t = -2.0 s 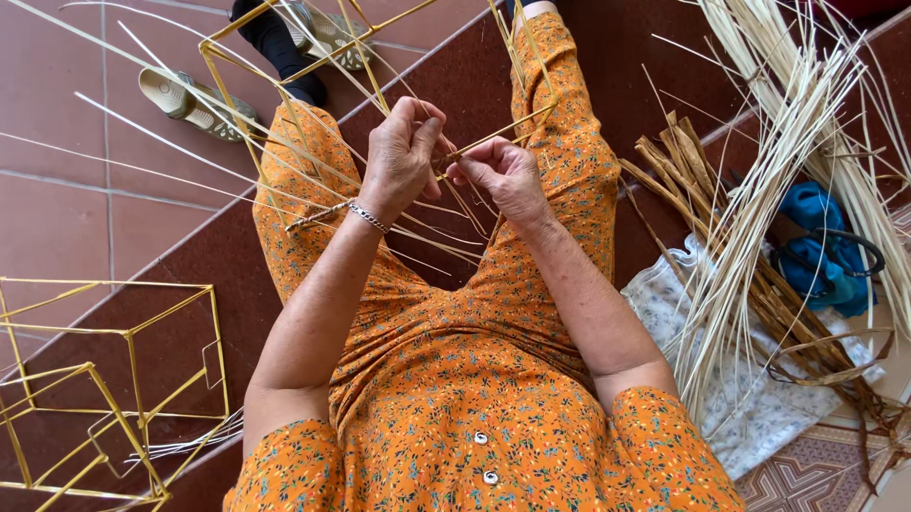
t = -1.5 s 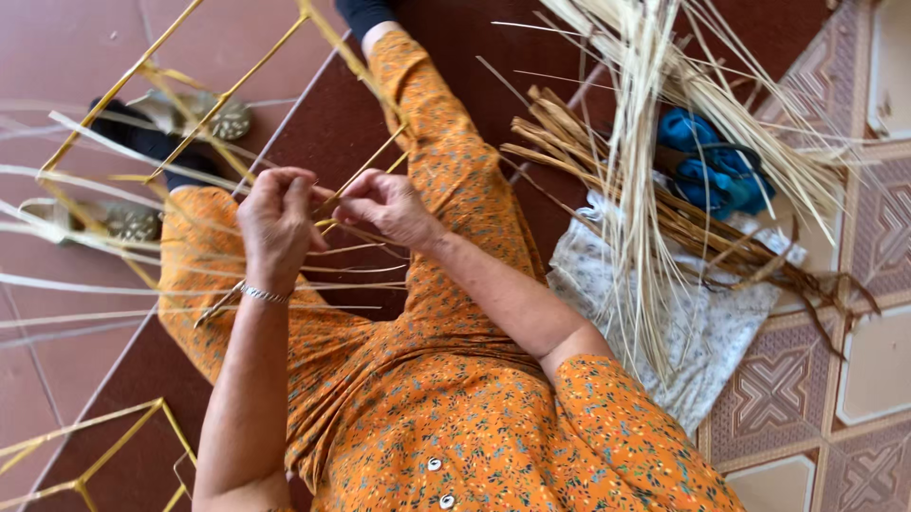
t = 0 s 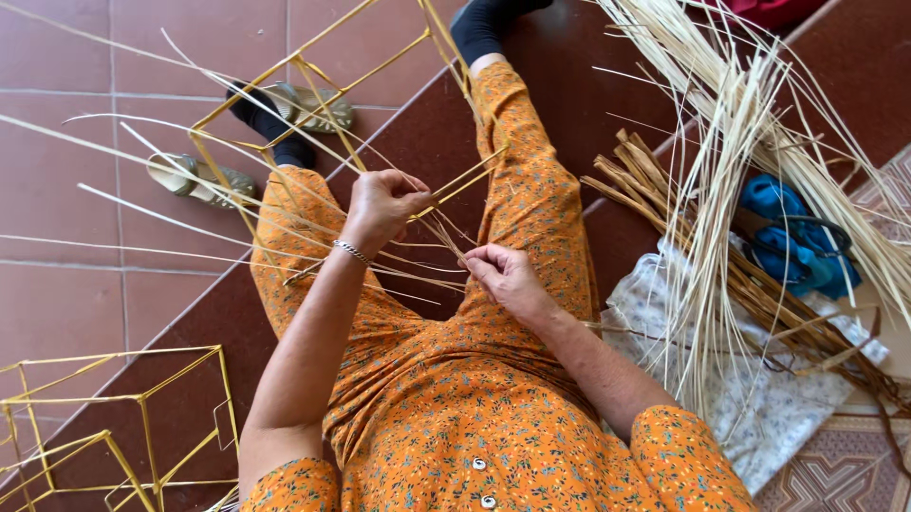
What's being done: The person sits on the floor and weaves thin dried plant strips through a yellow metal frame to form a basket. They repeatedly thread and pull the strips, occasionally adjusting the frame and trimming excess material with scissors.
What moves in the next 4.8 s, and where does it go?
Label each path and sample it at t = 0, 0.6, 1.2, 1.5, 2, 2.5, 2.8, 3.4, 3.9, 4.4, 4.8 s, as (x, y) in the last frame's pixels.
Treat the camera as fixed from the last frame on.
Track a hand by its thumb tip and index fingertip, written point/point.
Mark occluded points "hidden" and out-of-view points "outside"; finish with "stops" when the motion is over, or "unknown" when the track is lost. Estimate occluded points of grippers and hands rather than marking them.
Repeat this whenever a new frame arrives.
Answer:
brown dried plant strip: (477, 273) (462, 283) (460, 256) (465, 177) (422, 93) (463, 58) (447, 151) (466, 184) (406, 78) (456, 90) (454, 157)
left hand: (432, 195)/(424, 196) (425, 195)/(421, 196) (425, 196)/(426, 188) (428, 206)/(429, 196) (429, 200)/(428, 185) (431, 214)/(431, 198) (420, 205)/(424, 194) (427, 196)/(432, 190) (437, 198)/(430, 185) (434, 205)/(436, 198) (440, 208)/(431, 181)
right hand: (470, 260)/(462, 260) (441, 240)/(434, 240) (446, 244)/(441, 235) (447, 182)/(461, 176) (388, 122)/(385, 112) (438, 195)/(420, 180) (445, 206)/(448, 212) (461, 190)/(469, 188) (383, 71)/(389, 77) (416, 79)/(428, 84) (458, 217)/(463, 212)

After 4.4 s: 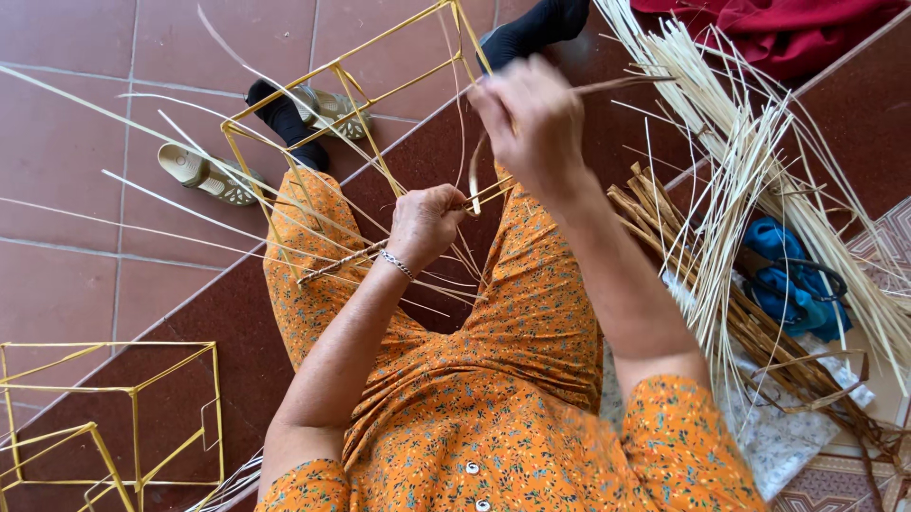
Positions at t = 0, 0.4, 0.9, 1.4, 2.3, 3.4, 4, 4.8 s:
brown dried plant strip: (512, 102) (487, 167) (514, 208) (513, 27) (535, 245) (556, 288) (553, 284) (552, 272)
thin pale reed strip: hidden hidden hidden hidden hidden hidden (714, 311) (654, 219)
left hand: (461, 211)/(464, 205) (468, 215)/(461, 188) (467, 209)/(462, 197) (469, 210)/(467, 200) (388, 187)/(384, 181) (451, 194)/(447, 199) (443, 192)/(442, 195) (441, 190)/(440, 192)
right hand: (474, 88)/(486, 94) (487, 226)/(490, 221) (508, 208)/(523, 212) (427, 34)/(425, 31) (530, 231)/(527, 233) (646, 263)/(659, 263) (748, 262)/(751, 259) (630, 260)/(632, 263)

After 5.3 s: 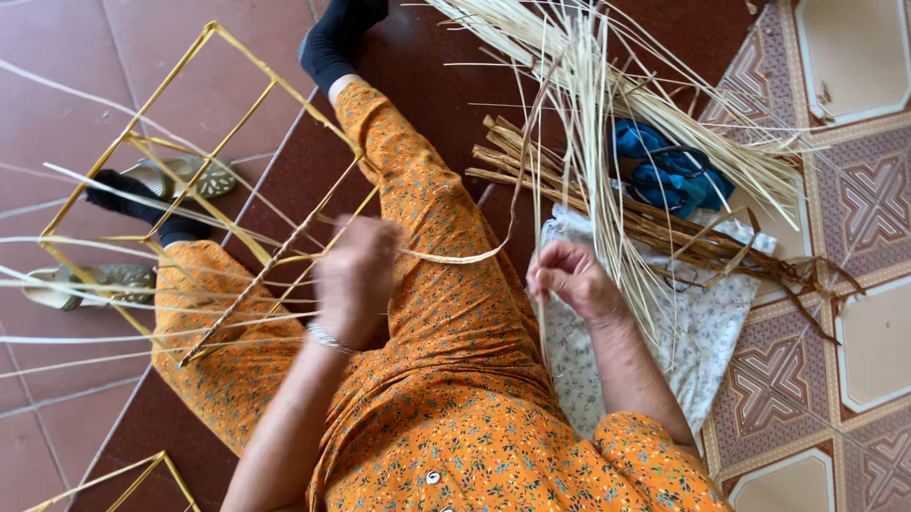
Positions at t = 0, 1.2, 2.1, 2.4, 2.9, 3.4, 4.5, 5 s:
brown dried plant strip: (477, 257) (477, 257) (488, 253) (486, 253) (408, 227) (288, 86) (310, 60) (338, 167)
thin pale reed strip: (538, 228) outside outside (221, 187) (234, 148) (223, 141) (216, 149) (257, 143)
left hand: (391, 235)/(390, 232) (61, 272)/(70, 266) (143, 241)/(147, 236) (264, 178)/(267, 172) (316, 192)/(319, 195) (348, 214)/(339, 207) (347, 216)/(346, 207) (346, 216)/(348, 214)
right hand: (538, 272)/(537, 276) (590, 230)/(608, 216) (394, 244)/(398, 220) (399, 261)/(407, 266) (380, 229)/(389, 256) (275, 70)/(277, 118) (370, 215)/(377, 219) (365, 235)/(368, 230)

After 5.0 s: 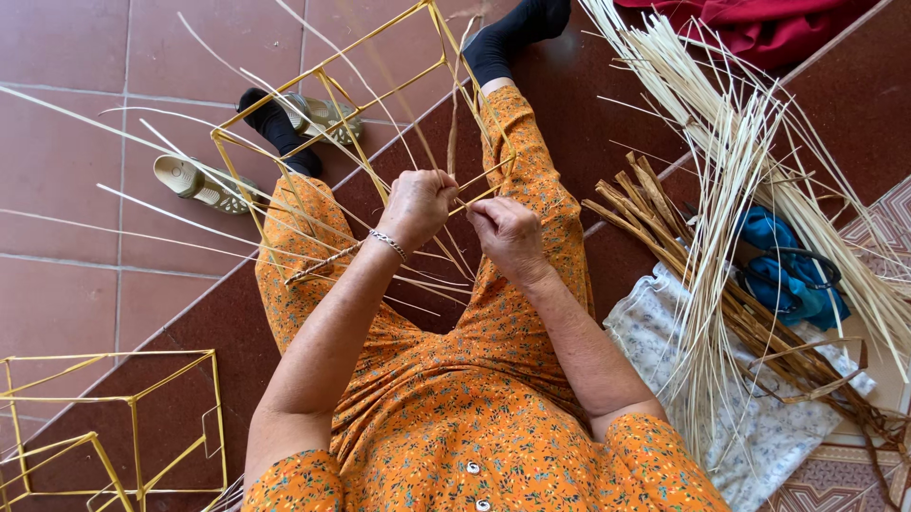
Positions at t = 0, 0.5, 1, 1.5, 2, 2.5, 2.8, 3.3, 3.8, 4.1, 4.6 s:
brown dried plant strip: (453, 142) (478, 233) (496, 208) (529, 190) (528, 58) (503, 129) (516, 222) (493, 83) (449, 195) (508, 244) (534, 230)
thin pale reed strip: (399, 100) (372, 99) (322, 101) (384, 86) (417, 90) (429, 87) (371, 102) (357, 106) (413, 117) (357, 115) (310, 116)
left hand: (454, 189)/(455, 188) (455, 194)/(457, 195) (473, 205)/(464, 177) (460, 200)/(462, 191) (465, 199)/(462, 191) (467, 205)/(471, 206) (466, 204)/(461, 174) (470, 201)/(463, 187) (466, 212)/(474, 203) (452, 216)/(456, 178) (449, 195)/(452, 189)
right hand: (467, 212)/(471, 208) (459, 224)/(461, 227) (482, 198)/(495, 198) (499, 186)/(527, 186) (474, 87)/(476, 89) (482, 204)/(490, 198) (494, 239)/(494, 248) (498, 45)/(479, 72) (499, 159)/(505, 182) (490, 209)/(496, 215) (526, 224)/(533, 231)

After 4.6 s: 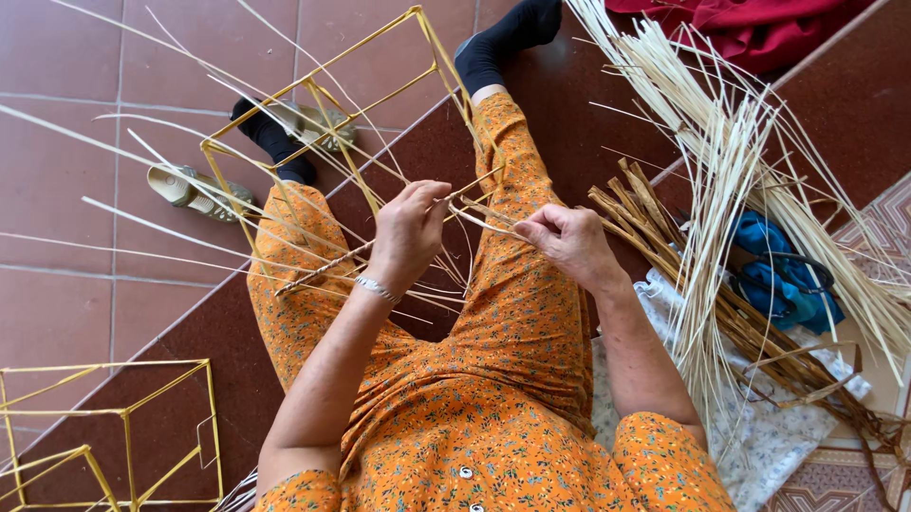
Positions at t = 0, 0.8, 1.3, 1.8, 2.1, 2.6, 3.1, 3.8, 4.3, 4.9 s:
yellow metal basket frame with pale stakes: (352, 148) (348, 140) (346, 141) (369, 138) (369, 138) (369, 138) (369, 138) (353, 141) (352, 147) (359, 147)
brown dried plant strip: (530, 232) (540, 228) (539, 224) (577, 227) (577, 227) (556, 231) (554, 225) (516, 219) (487, 64) (509, 97)
thin pale reed strip: (306, 121) (278, 133) (276, 133) hidden hidden hidden hidden hidden hidden hidden
thin pale reed strip: hidden hidden (639, 226) (546, 259) (336, 178) (333, 145) (391, 100) (394, 93) (380, 100) (386, 103)
left hand: (444, 198)/(447, 193) (430, 175)/(427, 183) (427, 174)/(425, 173) (547, 245)/(547, 244) (265, 151)/(273, 148) (299, 128)/(296, 123) (385, 79)/(396, 74) (446, 164)/(445, 166) (462, 188)/(459, 179) (464, 191)/(465, 183)
right hand: (521, 226)/(528, 233) (646, 254)/(662, 255) (632, 254)/(635, 253) (547, 283)/(544, 278) (551, 264)/(544, 251) (494, 216)/(497, 202) (463, 213)/(458, 197) (487, 208)/(487, 225) (509, 76)/(485, 94) (466, 216)/(468, 209)

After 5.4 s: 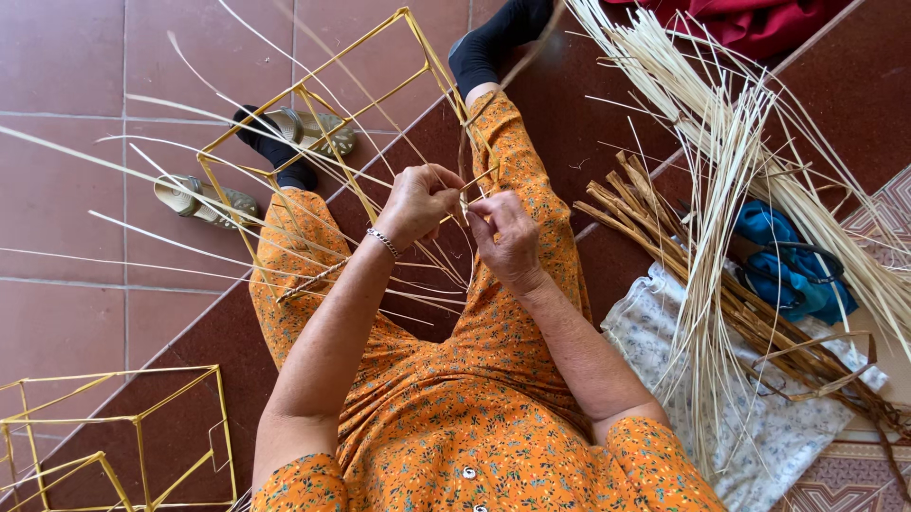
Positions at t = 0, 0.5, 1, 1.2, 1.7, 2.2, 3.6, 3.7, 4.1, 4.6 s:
brown dried plant strip: (467, 128) (484, 247) (523, 149) (501, 94) (456, 120) (519, 200) (510, 201) (519, 202) (536, 242) (548, 208)
thin pale reed strip: (373, 102) (369, 97) (380, 104) (382, 97) (419, 85) (397, 110) (355, 111) (351, 109) (321, 102) (302, 114)
left hand: (456, 191)/(459, 188) (454, 182)/(461, 180) (467, 197)/(457, 169) (472, 190)/(457, 171) (468, 195)/(475, 196) (476, 203)/(464, 173) (460, 204)/(458, 167) (445, 209)/(432, 163) (449, 186)/(451, 178) (436, 174)/(437, 179)
right hand: (466, 209)/(474, 203) (474, 220)/(484, 244) (558, 135)/(547, 164) (528, 83)/(514, 112) (497, 71)/(495, 106) (500, 199)/(515, 210) (491, 195)/(502, 195) (501, 190)/(516, 193) (533, 228)/(538, 233) (622, 254)/(631, 253)

